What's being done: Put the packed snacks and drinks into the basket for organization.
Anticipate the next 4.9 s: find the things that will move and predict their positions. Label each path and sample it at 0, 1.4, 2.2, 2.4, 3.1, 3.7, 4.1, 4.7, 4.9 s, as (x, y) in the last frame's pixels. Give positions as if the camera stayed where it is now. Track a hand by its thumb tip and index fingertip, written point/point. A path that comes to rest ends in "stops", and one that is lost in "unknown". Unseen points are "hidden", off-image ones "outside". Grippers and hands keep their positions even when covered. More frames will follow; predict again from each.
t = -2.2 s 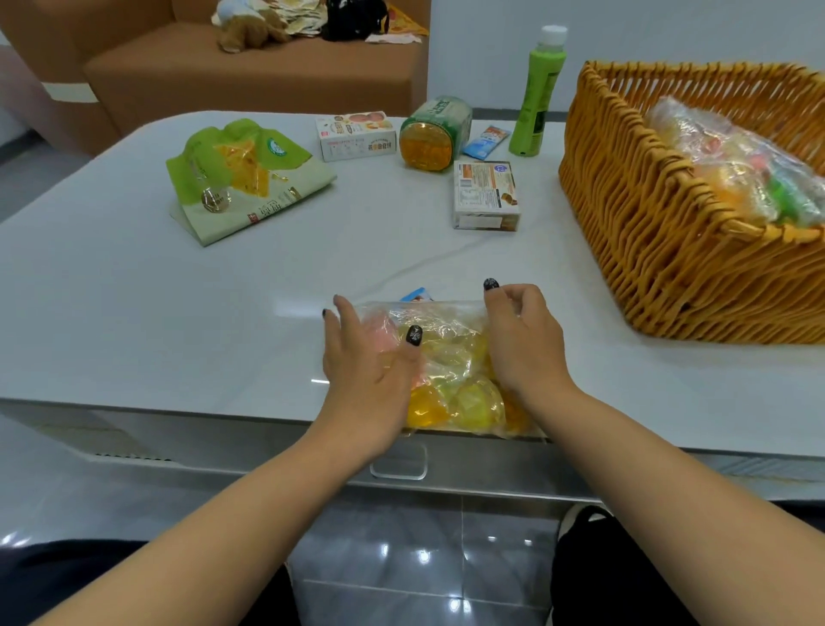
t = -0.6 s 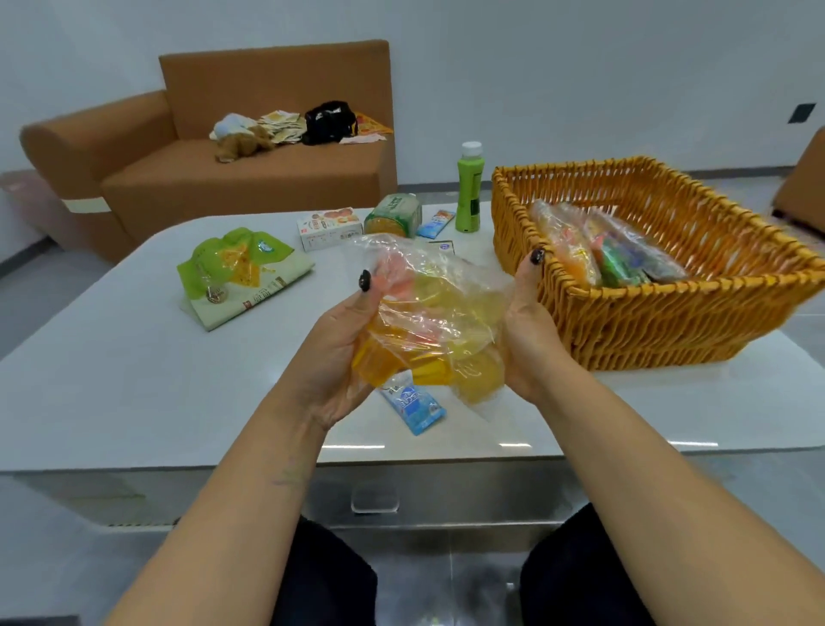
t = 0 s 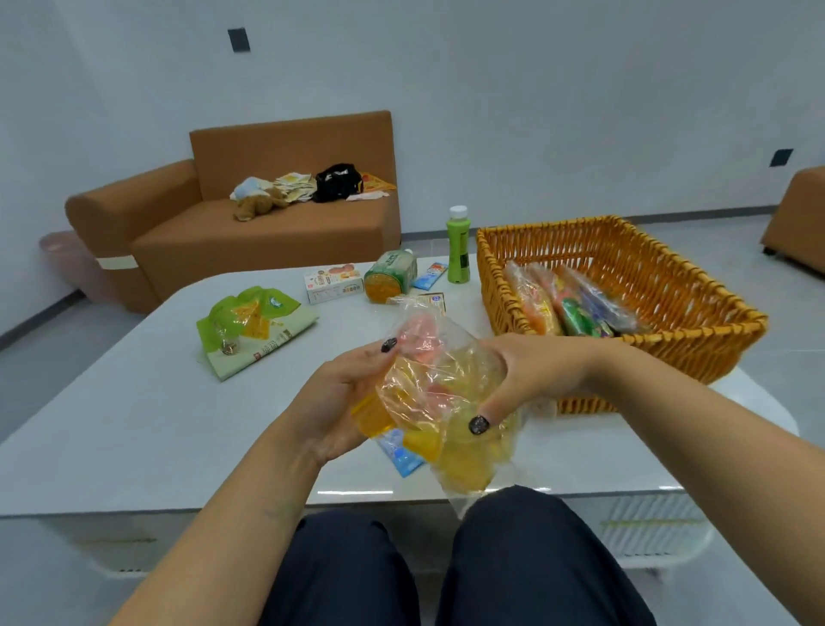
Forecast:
clear bag of jelly cups: (441, 398) (635, 287) (621, 296) (631, 303) (641, 303) (657, 301) stops
left hand: (398, 350)/(426, 350) (517, 304)/(522, 290) (522, 304)/(526, 288) (525, 305)/(525, 288) (542, 321)/(531, 283) (514, 337)/(498, 297) (382, 396)/(372, 358) (301, 371)/(274, 342) (298, 363)/(284, 337)
right hand: (466, 425)/(437, 381) (641, 291)/(662, 270) (629, 279)/(651, 280) (626, 295)/(658, 289) (637, 316)/(635, 292) (586, 284)/(584, 262) (439, 389)/(426, 370) (367, 408)/(365, 394) (374, 392)/(364, 385)

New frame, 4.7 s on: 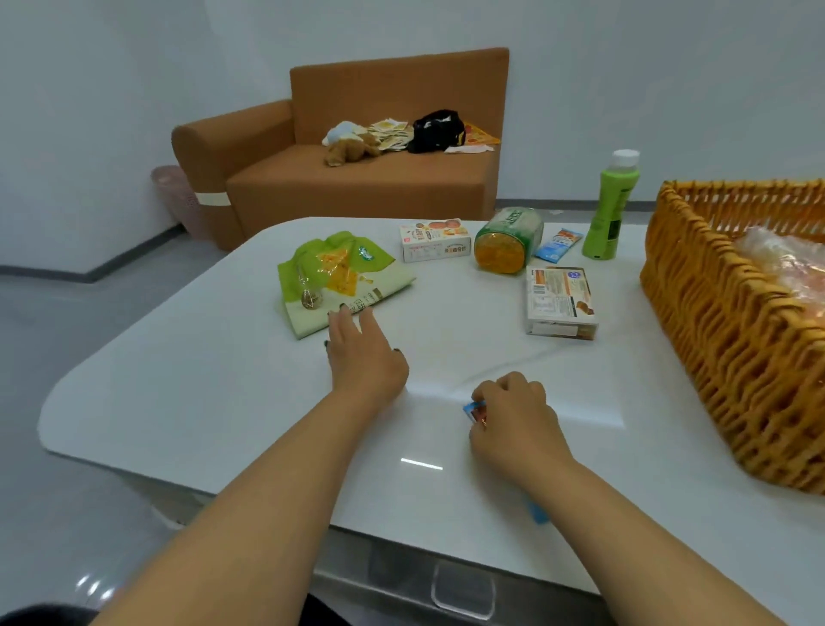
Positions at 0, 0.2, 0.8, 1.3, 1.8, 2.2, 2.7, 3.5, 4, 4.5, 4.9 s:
green snack pouch: (342, 280) (342, 280) (342, 280) (342, 280) (342, 280) (342, 280) (342, 280) (332, 273) (344, 185) (502, 152) (686, 116)
left hand: (392, 346)/(363, 304) (387, 334)/(373, 299) (459, 360)/(430, 310) (491, 343)/(471, 301) (488, 347)/(484, 332) (470, 353)/(473, 344) (403, 297)/(375, 271) (334, 304)/(331, 252) (320, 178)/(335, 181) (491, 128)/(493, 129) (712, 71)/(693, 54)
right hand: (479, 415)/(475, 394) (488, 393)/(473, 379) (513, 392)/(511, 356) (557, 372)/(546, 351) (544, 374)/(538, 363) (545, 382)/(540, 356) (507, 272)/(501, 278) (387, 271)/(397, 282) (406, 201)/(420, 210) (531, 126)/(521, 160) (734, 92)/(707, 133)

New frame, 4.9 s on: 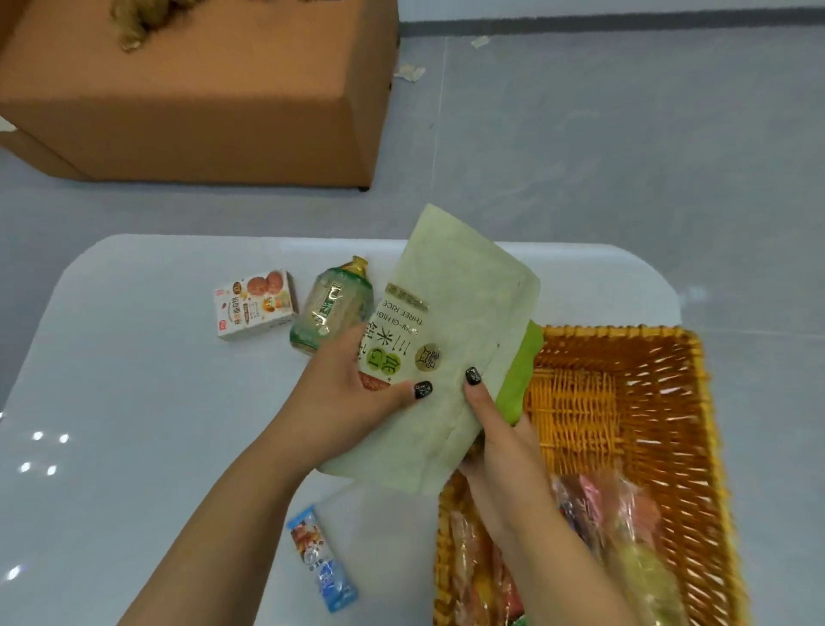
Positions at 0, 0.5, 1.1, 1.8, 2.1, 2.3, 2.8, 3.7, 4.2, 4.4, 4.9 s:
green snack pouch: (438, 351) (595, 375) (566, 389) (558, 388) (566, 386) (582, 380) stops
blue coffee sachet: (321, 559) (321, 559) (321, 559) (321, 559) (321, 559) (321, 559) (321, 559) (343, 487) (377, 367) (425, 397) (437, 396)
left hand: (429, 382)/(418, 336) (557, 380)/(578, 348) (534, 373)/(563, 348) (506, 377)/(513, 328) (416, 348)/(418, 305) (338, 361)/(334, 328) (319, 435)/(320, 415) (317, 475)/(302, 484) (340, 402)/(342, 390) (397, 430)/(395, 423) (382, 326)/(381, 304)
right hand: (464, 385)/(464, 363) (627, 397)/(616, 386) (639, 355)/(616, 379) (599, 378)/(600, 390) (473, 390)/(491, 367) (430, 396)/(465, 362) (431, 398)/(469, 363) (429, 403)/(470, 364) (421, 388)/(440, 365) (422, 380)/(435, 373) (440, 383)/(444, 383)

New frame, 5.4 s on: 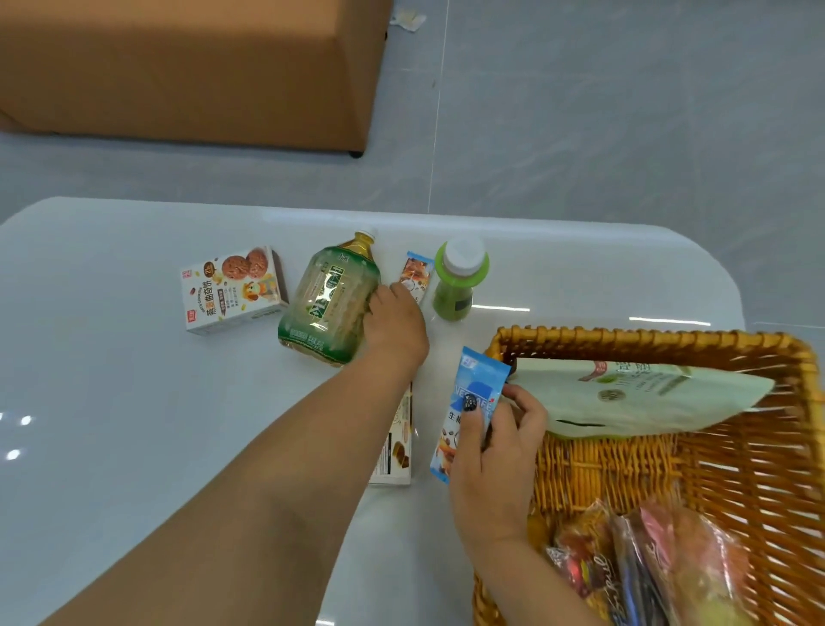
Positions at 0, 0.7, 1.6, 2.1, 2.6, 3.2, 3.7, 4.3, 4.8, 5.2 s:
green snack pouch: (634, 396) (634, 396) (634, 396) (634, 396) (595, 384) (582, 377) (584, 376) (586, 377) (615, 394) (630, 408)
blue coffee sachet: (468, 413) (480, 417) (581, 470) (655, 473) (763, 460) (689, 426) (713, 421) (697, 404) (692, 439) (688, 467)
blue coffee sachet: (414, 279) (382, 379) (502, 434) (619, 459) hidden hidden hidden hidden hidden hidden
left hand: (409, 326)/(391, 286) (360, 376)/(364, 368) (461, 356)/(482, 397) (575, 381)/(588, 402) (660, 461)/(650, 407) (626, 447)/(627, 406) (613, 447)/(613, 404) (609, 450)/(611, 406) (577, 418)/(602, 404) (364, 378)/(370, 357)
right hand: (476, 401)/(470, 405) (495, 401)/(483, 395) (602, 448)/(581, 447) (633, 489)/(662, 447) (781, 504)/(791, 473) (722, 460)/(710, 434) (740, 478)/(751, 458) (711, 465)/(697, 449) (702, 426)/(698, 462) (488, 392)/(481, 377)

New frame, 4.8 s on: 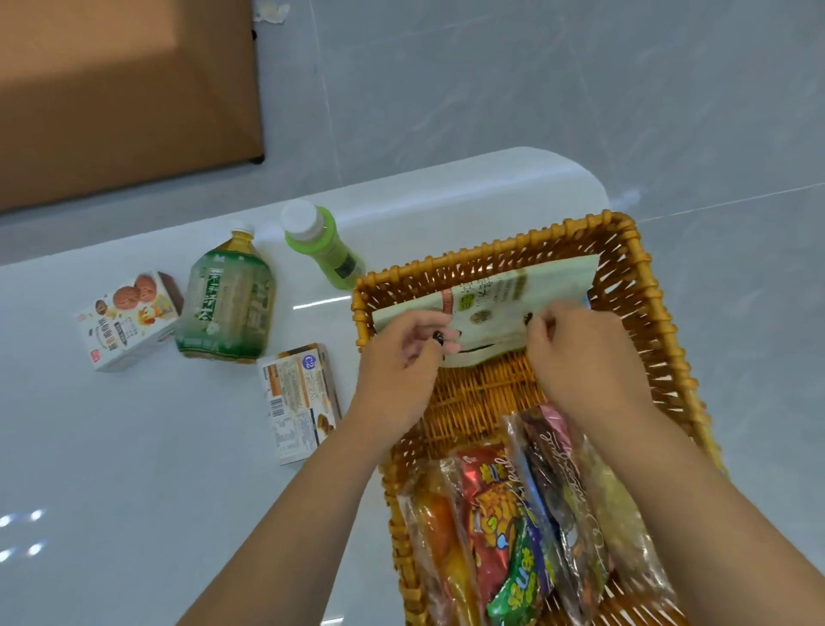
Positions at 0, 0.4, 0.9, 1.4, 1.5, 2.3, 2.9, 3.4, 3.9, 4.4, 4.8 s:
blue coffee sachet: (575, 327) (571, 349) stops
white chocolate biscuit box: (300, 403) (300, 403) (300, 403) (300, 403) (300, 403) (294, 393) (242, 374) (380, 338) (489, 351) (468, 363) (456, 372)
white oat cookie box: (129, 320) (129, 320) (129, 320) (131, 315) (138, 320) (188, 433) stops
left hand: (438, 339)/(452, 319) (235, 361)/(231, 340) (213, 313)/(156, 295) (163, 343)/(109, 288) (172, 342)/(103, 291) (341, 404)/(267, 380) (223, 394)/(240, 375) (358, 365)/(355, 334) (446, 379)/(449, 328) (416, 395)/(420, 374) (354, 383)/(360, 355)
right hand: (540, 312)/(542, 344) (329, 336)/(323, 325) (308, 363)/(304, 361) (287, 375)/(300, 375) (287, 375)/(301, 375) (295, 373)/(302, 374) (321, 337)/(302, 318) (431, 354)/(412, 348) (501, 322)/(492, 330) (484, 366)/(482, 356) (480, 353)/(520, 318)

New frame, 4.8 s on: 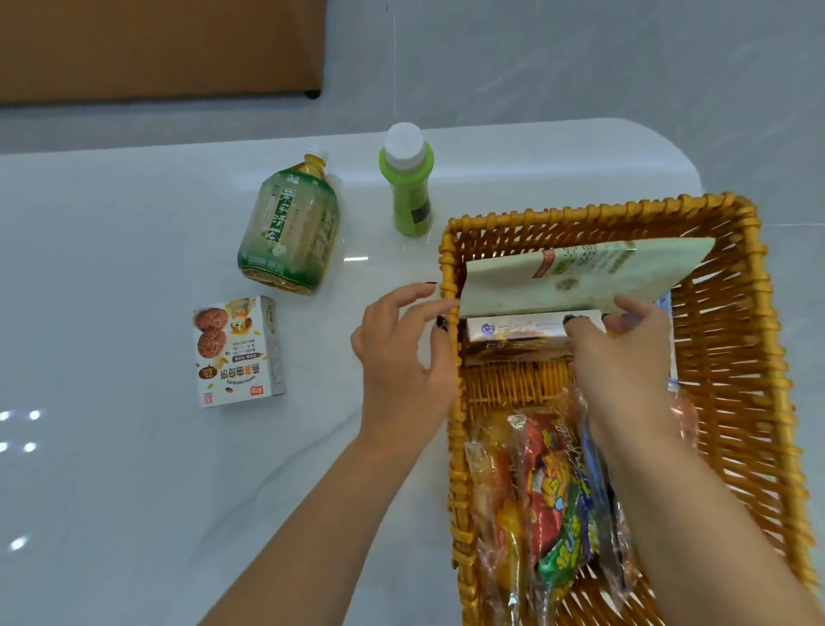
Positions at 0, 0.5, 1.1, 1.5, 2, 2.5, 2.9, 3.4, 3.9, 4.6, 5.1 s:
white chocolate biscuit box: (531, 336) (545, 326) stops
white oat cookie box: (239, 350) (234, 339) (247, 346) (358, 324) (543, 321) (555, 349) (547, 358) (549, 364) (544, 362) (529, 361) (552, 361)
left hand: (439, 325)/(451, 298) (253, 325)/(178, 334) (280, 348)/(200, 348) (380, 391)/(314, 292) (515, 379)/(507, 248) (511, 381)/(519, 322) (500, 395)/(500, 352) (516, 389)/(510, 350) (498, 386)/(500, 355) (512, 331)/(512, 299) (433, 166)/(358, 100)
right hand: (569, 318)/(617, 290) (445, 310)/(439, 316) (445, 310)/(434, 320) (420, 299)/(414, 287) (572, 351)/(575, 271) (602, 378)/(603, 333) (577, 373)/(595, 317) (594, 368)/(591, 325) (575, 363)/(586, 335) (598, 305)/(596, 284) (428, 323)/(450, 303)

